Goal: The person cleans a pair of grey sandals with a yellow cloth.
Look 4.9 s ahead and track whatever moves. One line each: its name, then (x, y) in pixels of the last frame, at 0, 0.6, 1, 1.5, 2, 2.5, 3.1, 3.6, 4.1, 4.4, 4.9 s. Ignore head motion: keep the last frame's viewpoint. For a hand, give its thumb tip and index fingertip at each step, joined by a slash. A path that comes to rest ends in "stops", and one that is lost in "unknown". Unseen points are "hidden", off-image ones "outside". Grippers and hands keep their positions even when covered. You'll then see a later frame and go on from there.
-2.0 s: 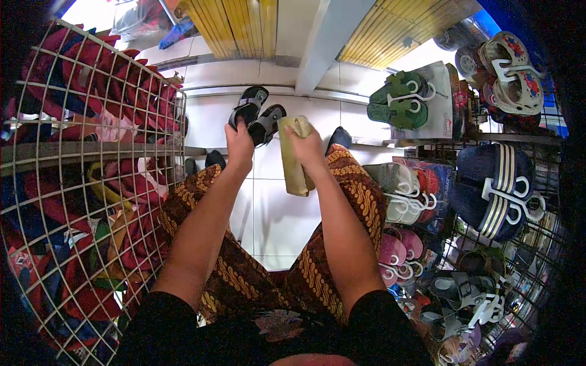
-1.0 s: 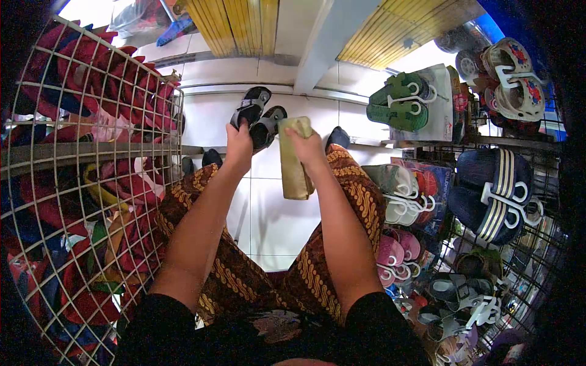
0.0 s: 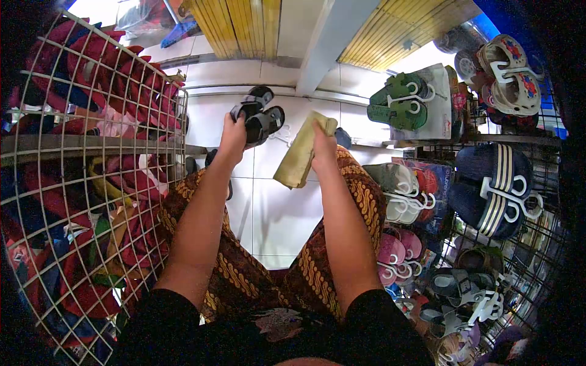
grey and black sandal: (253, 102) (236, 87) (251, 98) (257, 103) (276, 112) (268, 109) (262, 111) (268, 109) (264, 131) (266, 129) (231, 112)
grey and black sandal: (265, 125) (254, 102) (271, 116) (270, 122) (271, 140) (271, 131) (284, 118) (285, 124) (282, 146) (284, 151) (263, 112)
folded yellow cloth: (302, 151) (286, 173) (278, 176) (285, 158) (296, 161) (297, 159) (303, 149) (302, 158) (307, 168) (314, 172) (309, 143)
left hand: (244, 113)/(243, 112) (235, 107)/(245, 101) (252, 114)/(248, 112) (256, 121)/(248, 117) (269, 126)/(264, 117) (254, 119)/(259, 105) (242, 104)/(251, 105) (253, 114)/(257, 112) (261, 111)/(268, 125) (269, 124)/(284, 134) (257, 113)/(262, 111)
right hand: (310, 122)/(309, 125) (275, 156)/(263, 153) (265, 161)/(257, 140) (284, 133)/(274, 132) (290, 137)/(278, 136) (297, 135)/(281, 137) (306, 125)/(292, 121) (294, 147)/(287, 135) (299, 164)/(293, 152) (308, 169)/(298, 149) (300, 127)/(302, 118)

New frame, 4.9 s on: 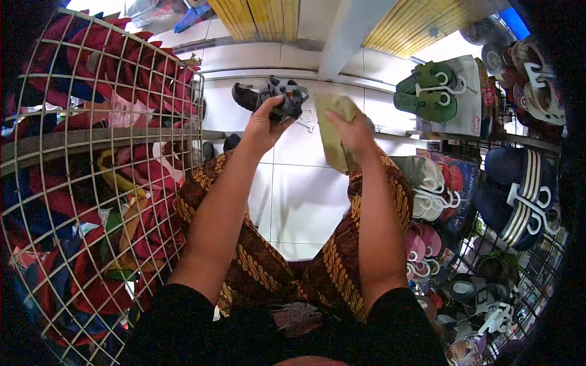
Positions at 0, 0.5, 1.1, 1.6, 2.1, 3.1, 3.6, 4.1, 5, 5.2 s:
grey and black sandal: (251, 97) (266, 97) (269, 98) (261, 96) (261, 94) (278, 101) (274, 99) (266, 97) (270, 95) (276, 100)
grey and black sandal: (285, 97) (299, 104) (297, 108) (291, 103) (293, 103) (303, 110) (299, 108) (295, 108) (302, 114) (304, 124)
folded yellow cloth: (335, 132) (319, 120) (319, 118) (323, 134) (318, 123) (324, 118) (322, 120) (327, 146) (335, 143) (338, 139)
left hand: (279, 98)/(284, 95) (296, 109)/(294, 100) (291, 111)/(290, 105) (289, 107)/(289, 102) (291, 107)/(291, 99) (302, 114)/(298, 106) (296, 113)/(294, 104) (292, 111)/(291, 104) (290, 116)/(298, 111) (291, 126)/(298, 119)
right hand: (326, 114)/(327, 104) (317, 125)/(319, 112) (312, 125)/(317, 114) (316, 127)/(319, 116) (314, 131)/(317, 116) (317, 122)/(321, 116) (314, 121)/(322, 115) (322, 130)/(321, 120) (326, 119)/(324, 112) (337, 110)/(337, 108)

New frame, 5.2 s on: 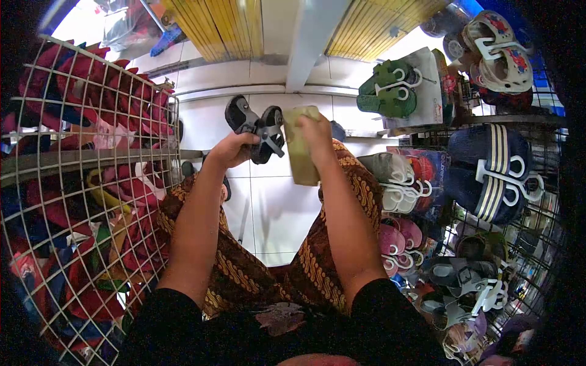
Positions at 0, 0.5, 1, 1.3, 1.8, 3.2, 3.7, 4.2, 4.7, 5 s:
grey and black sandal: (241, 115) (243, 129) (297, 212) (337, 244) (373, 278) (354, 304) (354, 298) (353, 303) stops
grey and black sandal: (267, 135) (253, 157) (295, 237) (326, 263) (356, 293) (345, 317) (351, 310) stops
folded yellow cloth: (301, 145) (294, 151) (326, 264) (334, 316) (373, 356) (371, 335) (375, 335) (374, 324) stops
left hand: (256, 138)/(262, 130) (227, 155)/(270, 142) (270, 228)/(318, 216) (320, 258)/(350, 240) (354, 286)/(368, 285) (331, 323)/(353, 306) (338, 312)/(350, 306) (340, 316)/(351, 308) (337, 315)/(348, 310) (337, 315)/(346, 310)
right hand: (298, 119)/(299, 116) (318, 114)/(296, 112) (360, 249)/(334, 239) (368, 304)/(350, 296) (393, 355)/(402, 341) (364, 335)/(384, 323) (377, 335)/(393, 320) (377, 323)/(396, 311) (369, 327)/(396, 309) (362, 327)/(387, 311)

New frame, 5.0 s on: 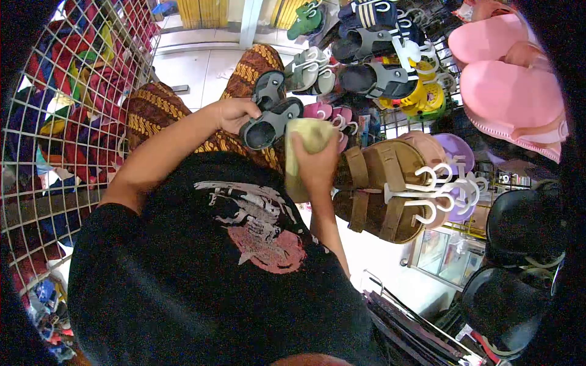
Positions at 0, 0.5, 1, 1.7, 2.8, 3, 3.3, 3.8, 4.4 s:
grey and black sandal: (267, 91) (263, 86) (266, 85) (262, 88) (234, 76) (232, 74) (237, 74) (241, 83) (240, 89)
grey and black sandal: (271, 124) (269, 119) (269, 116) (275, 134) (267, 116) (260, 104) stops
folded yellow cloth: (303, 150) (303, 143) (296, 151) (297, 151) (289, 127) (280, 116) (279, 126) (281, 122) (284, 131)
left hand: (255, 115)/(267, 124) (253, 108)/(269, 120) (258, 104)/(278, 103) (266, 97)/(269, 96) (228, 86)/(236, 71) (228, 94)/(241, 57) (228, 98)/(246, 63) (243, 83)/(245, 70) (246, 118)/(265, 71)
right hand: (288, 137)/(317, 126) (290, 129)/(322, 117) (288, 128)/(305, 118) (287, 137)/(286, 126) (287, 110)/(288, 103) (276, 99)/(282, 96) (270, 113)/(278, 104) (273, 106)/(277, 103) (281, 111)/(290, 104)

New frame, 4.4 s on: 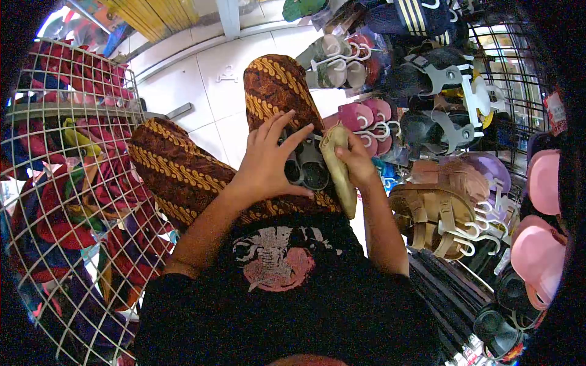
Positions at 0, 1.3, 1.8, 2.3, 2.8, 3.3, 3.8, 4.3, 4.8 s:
grey and black sandal: (289, 160) (307, 152) (304, 153) (301, 154) (273, 164) (279, 158) (278, 148) (290, 152) (293, 150)
grey and black sandal: (312, 162) (323, 151) (321, 148) (315, 149) (316, 147) (318, 136) (316, 133) (315, 139) (312, 139)
folded yellow cloth: (338, 169) (330, 191) (332, 188) (331, 189) (328, 189) (323, 178) (325, 173) (328, 173) (330, 154)
left hand: (309, 193)/(311, 129) (326, 159)/(318, 129) (325, 163)/(317, 144) (321, 164)/(317, 143) (285, 178)/(301, 151) (288, 174)/(295, 132) (290, 154)/(275, 119) (305, 166)/(311, 123) (304, 161)/(304, 127)
right hand: (330, 149)/(332, 130) (347, 201)/(328, 176) (352, 203)/(336, 171) (340, 201)/(330, 173) (329, 203)/(327, 168) (317, 188)/(327, 155) (316, 183)/(325, 150) (335, 182)/(323, 157) (341, 169)/(322, 135)

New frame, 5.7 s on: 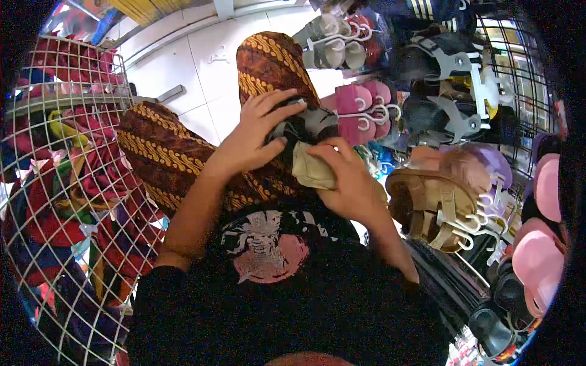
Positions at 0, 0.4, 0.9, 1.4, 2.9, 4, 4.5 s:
grey and black sandal: (286, 133) (288, 130) (288, 131) (289, 141) (285, 128) (252, 105) (261, 122)
folded yellow cloth: (314, 167) (314, 172) (316, 178) (315, 191) (313, 173) (314, 170) (282, 124)
left hand: (282, 142)/(303, 105) (285, 142)/(304, 104) (283, 142)/(301, 101) (286, 150)/(300, 101) (289, 152)/(288, 110) (220, 80)/(268, 85) (250, 91)/(275, 93)
right hand: (319, 187)/(311, 150) (318, 182)/(294, 154) (323, 187)/(300, 161) (327, 204)/(308, 178) (309, 178)/(311, 155) (313, 176)/(309, 158) (291, 128)/(274, 98)

